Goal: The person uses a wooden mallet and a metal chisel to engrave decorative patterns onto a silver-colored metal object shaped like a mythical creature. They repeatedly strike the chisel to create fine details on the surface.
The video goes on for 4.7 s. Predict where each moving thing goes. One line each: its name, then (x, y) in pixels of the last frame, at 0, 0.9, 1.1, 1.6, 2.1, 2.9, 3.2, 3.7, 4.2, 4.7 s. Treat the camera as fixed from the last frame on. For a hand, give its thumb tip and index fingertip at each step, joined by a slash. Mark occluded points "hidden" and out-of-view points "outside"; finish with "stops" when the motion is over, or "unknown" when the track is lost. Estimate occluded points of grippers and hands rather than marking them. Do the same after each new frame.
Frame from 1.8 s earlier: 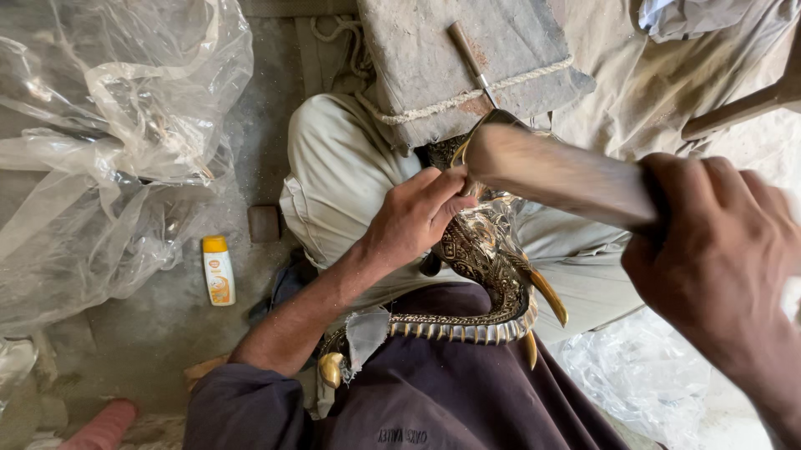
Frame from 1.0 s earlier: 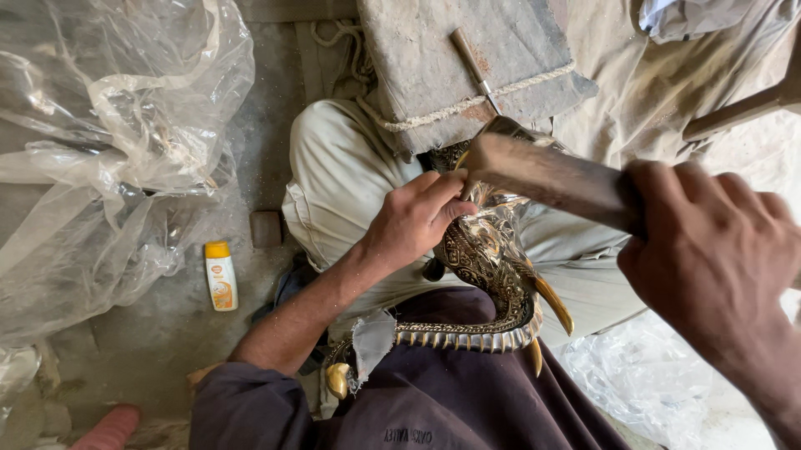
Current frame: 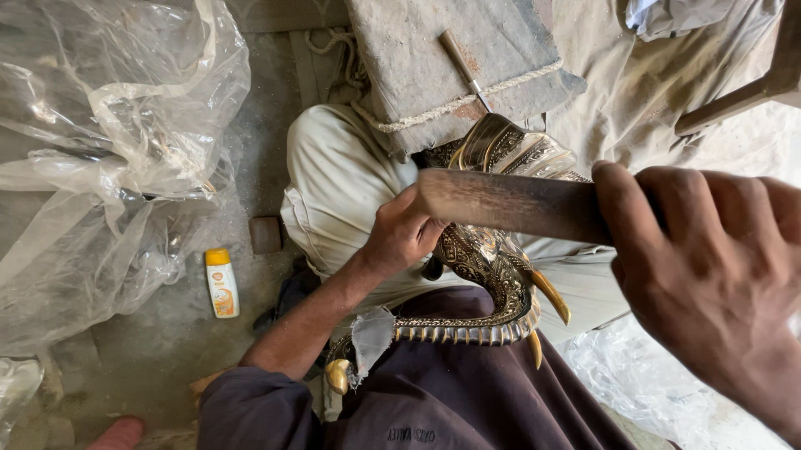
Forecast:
wooden mallet stick: (576, 210) (570, 218) (569, 221) (567, 163) (483, 134) (482, 167) (475, 163) (511, 158) (509, 176) (530, 194)
wooden-handled metal chisel: hidden hidden hidden (397, 155) (417, 183) hidden hidden (429, 196) hidden hidden
left hand: (454, 217)/(452, 198) (450, 214)/(451, 198) (444, 213)/(443, 192) (420, 164)/(409, 151) (425, 171)/(422, 165) (442, 186)/(436, 181) (450, 188)/(439, 188) (447, 194)/(435, 176) (454, 202)/(447, 193) (458, 212)/(443, 198)
right hand: (629, 200)/(611, 173) (624, 228)/(606, 177) (604, 209)/(591, 174) (631, 206)/(634, 147) (444, 126)/(435, 94) (481, 140)/(459, 108) (484, 163)/(485, 129) (549, 158)/(548, 139) (574, 177)/(537, 147) (611, 203)/(575, 163)

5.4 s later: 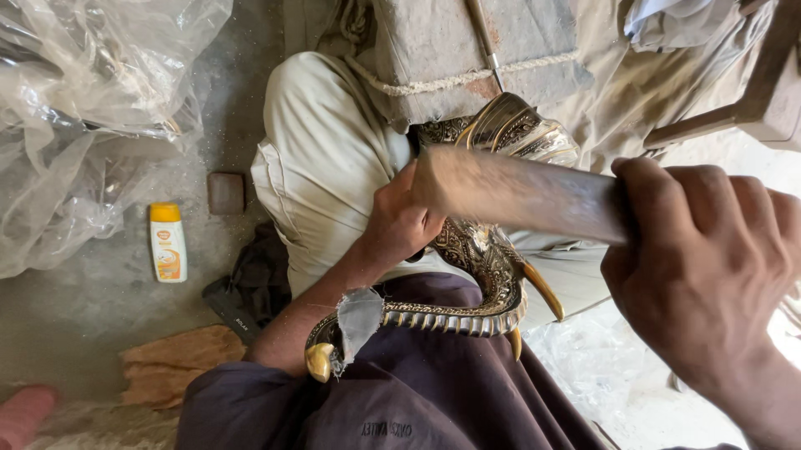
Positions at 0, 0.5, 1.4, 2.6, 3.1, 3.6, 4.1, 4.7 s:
wooden mallet stick: (576, 202) (676, 198) (620, 156) (580, 121) (609, 199) (623, 214) (594, 150) (583, 178)
wooden-handled metal chisel: hidden (398, 124) (492, 145) (427, 134) (488, 174) (490, 199) (426, 153) (433, 162)
left hand: (454, 193)/(447, 168) (430, 156)/(410, 130) (482, 178)/(495, 138) (452, 158)/(436, 146) (475, 167)/(498, 168) (467, 174)/(494, 183) (453, 166)/(437, 159) (447, 171)/(440, 156)
right hand: (643, 196)/(637, 180) (647, 255)/(699, 221) (648, 209)/(686, 169) (659, 182)/(685, 100) (650, 226)/(665, 204) (641, 231)/(652, 216) (633, 208)/(671, 165) (633, 187)/(629, 160)

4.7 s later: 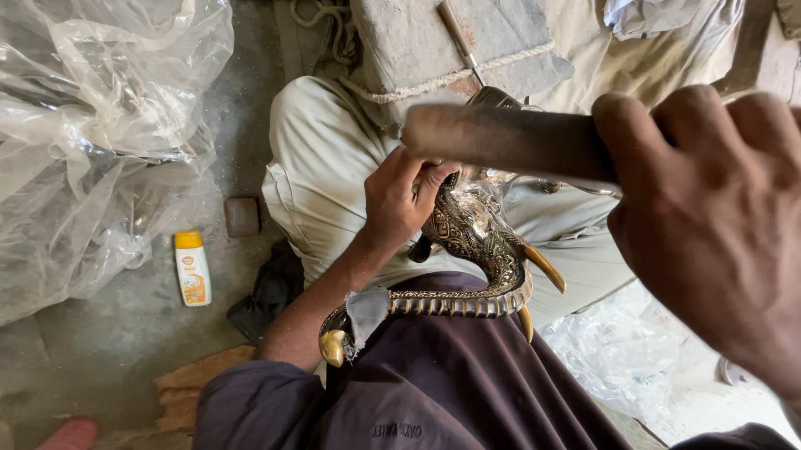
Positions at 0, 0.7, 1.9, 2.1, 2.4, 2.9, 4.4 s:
wooden mallet stick: (576, 148) (614, 99) (629, 122) (552, 116) (566, 163) (689, 221) (677, 189)
wooden-handled metal chisel: (436, 161) (446, 154) (457, 154) (441, 152) (428, 127) (404, 83) (435, 18)
wooden-handled metal chisel: (459, 42) (459, 42) (459, 42) (459, 42) (459, 42) (459, 42) (414, 117)
left hand: (451, 167)/(442, 154) (462, 167)/(451, 156) (469, 175)/(460, 150) (461, 170)/(444, 160) (455, 181)/(441, 172) (437, 106)/(415, 93) (432, 128)/(414, 115)
right hand: (624, 147)/(615, 123) (644, 160)/(674, 103) (647, 166)/(668, 134) (628, 143)/(641, 121) (628, 159)/(596, 132) (635, 243)/(647, 247) (632, 227)/(648, 220)

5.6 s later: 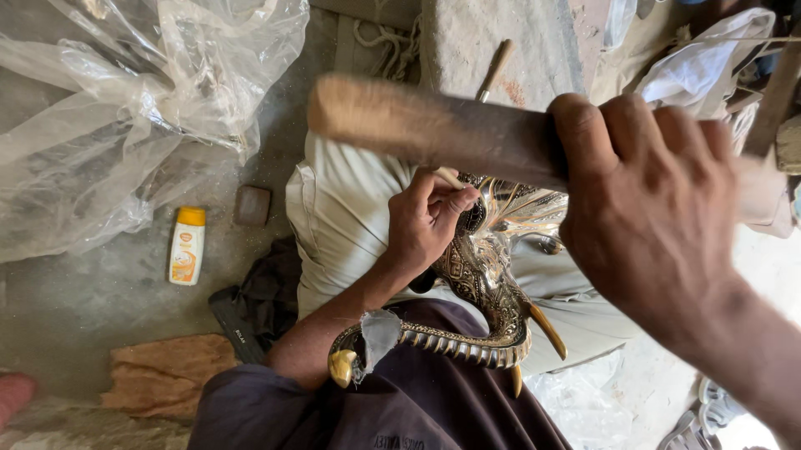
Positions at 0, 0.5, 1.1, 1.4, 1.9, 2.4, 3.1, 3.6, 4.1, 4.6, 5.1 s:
wooden mallet stick: (532, 144) (561, 168) (551, 165) (577, 173) (577, 179) (573, 183) (504, 190) (575, 198) (567, 195) (492, 208) (531, 210)
wooden-handled metal chisel: (453, 181) (452, 188) (453, 192) (454, 197) (454, 200) (452, 203) hidden hidden hidden hidden hidden
left hand: (471, 192)/(459, 188) (468, 194)/(459, 185) (471, 198)/(461, 192) (470, 200)/(461, 189) (471, 203)/(462, 193) (470, 205)/(460, 196) (468, 211)/(458, 203) (465, 212)/(457, 203) (462, 217)/(456, 206) (461, 222)/(452, 213) (453, 223)/(442, 204)
right hand: (592, 144)/(575, 124) (572, 150)/(574, 138) (580, 147)/(582, 144) (593, 154)/(568, 137) (572, 164)/(560, 151) (563, 169)/(557, 149) (546, 174)/(534, 158) (541, 182)/(547, 165) (549, 187)/(539, 171) (547, 200)/(537, 179) (543, 216)/(531, 189)

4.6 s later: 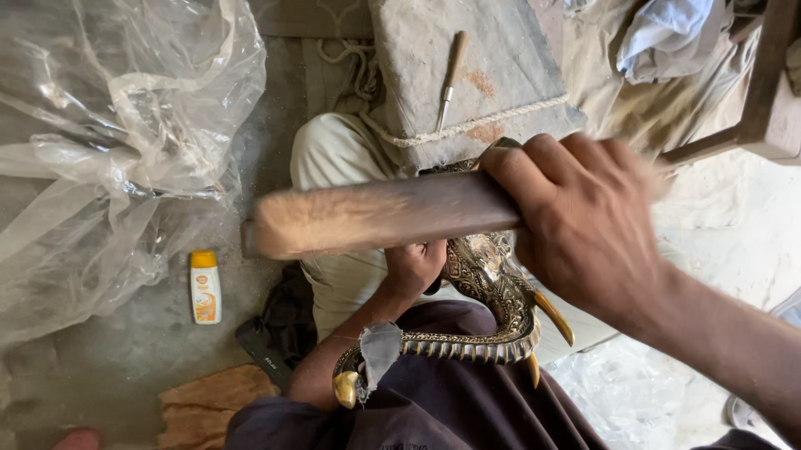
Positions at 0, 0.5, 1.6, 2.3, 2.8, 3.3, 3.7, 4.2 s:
wooden mallet stick: (463, 204) (504, 198) (611, 205) (612, 246) (654, 264) (621, 256) (613, 254) (627, 236)
wooden-handled metal chisel: hidden hidden (411, 195) (445, 230) (449, 232) (454, 233) (455, 229) (455, 219)
left hand: (447, 218)/(436, 210) (441, 219)/(427, 203) (432, 210)/(421, 189) (460, 238)/(459, 225) (460, 241)/(464, 230) (456, 236)/(467, 225) (456, 233)/(467, 223) (466, 231)/(465, 219)
right hand: (516, 186)/(501, 167) (517, 201)/(500, 176) (596, 260)/(634, 231) (606, 255)/(614, 226) (628, 253)/(621, 225) (609, 256)/(622, 229) (618, 254)/(627, 227) (621, 265)/(643, 228)

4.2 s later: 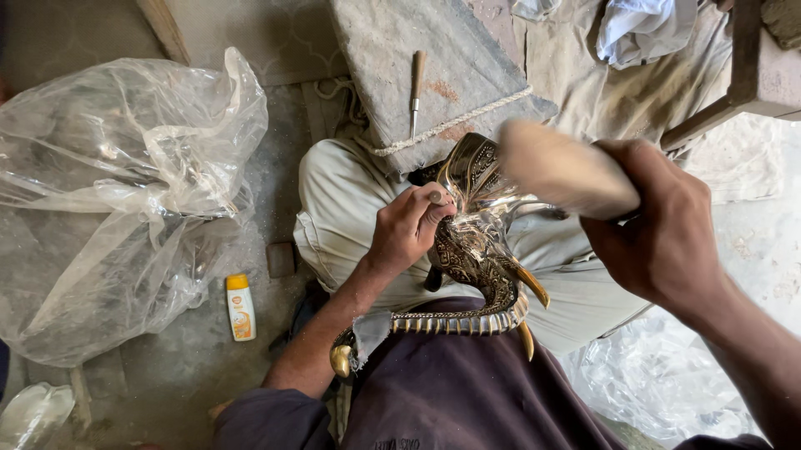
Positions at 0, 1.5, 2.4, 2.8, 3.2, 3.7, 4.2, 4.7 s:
wooden mallet stick: (582, 175) (594, 139) (605, 191) (583, 187) (584, 176) (481, 135) (571, 138) (581, 153)
wooden-handled metal chisel: (438, 199) (449, 201) (448, 206) (447, 198) (432, 194) (413, 189) hidden hidden
left hand: (452, 209)/(445, 196) (451, 209)/(451, 190) (447, 209)/(452, 188) (454, 205)/(454, 182) (442, 202)/(435, 193) (431, 195)/(423, 184) (433, 197)/(424, 183) (426, 194)/(421, 188)
right hand: (584, 204)/(593, 164) (586, 173)/(582, 139) (608, 180)/(588, 155) (599, 178)/(591, 156) (574, 163)/(583, 141) (516, 157)/(509, 123) (528, 146)/(523, 123) (526, 144)/(534, 118)

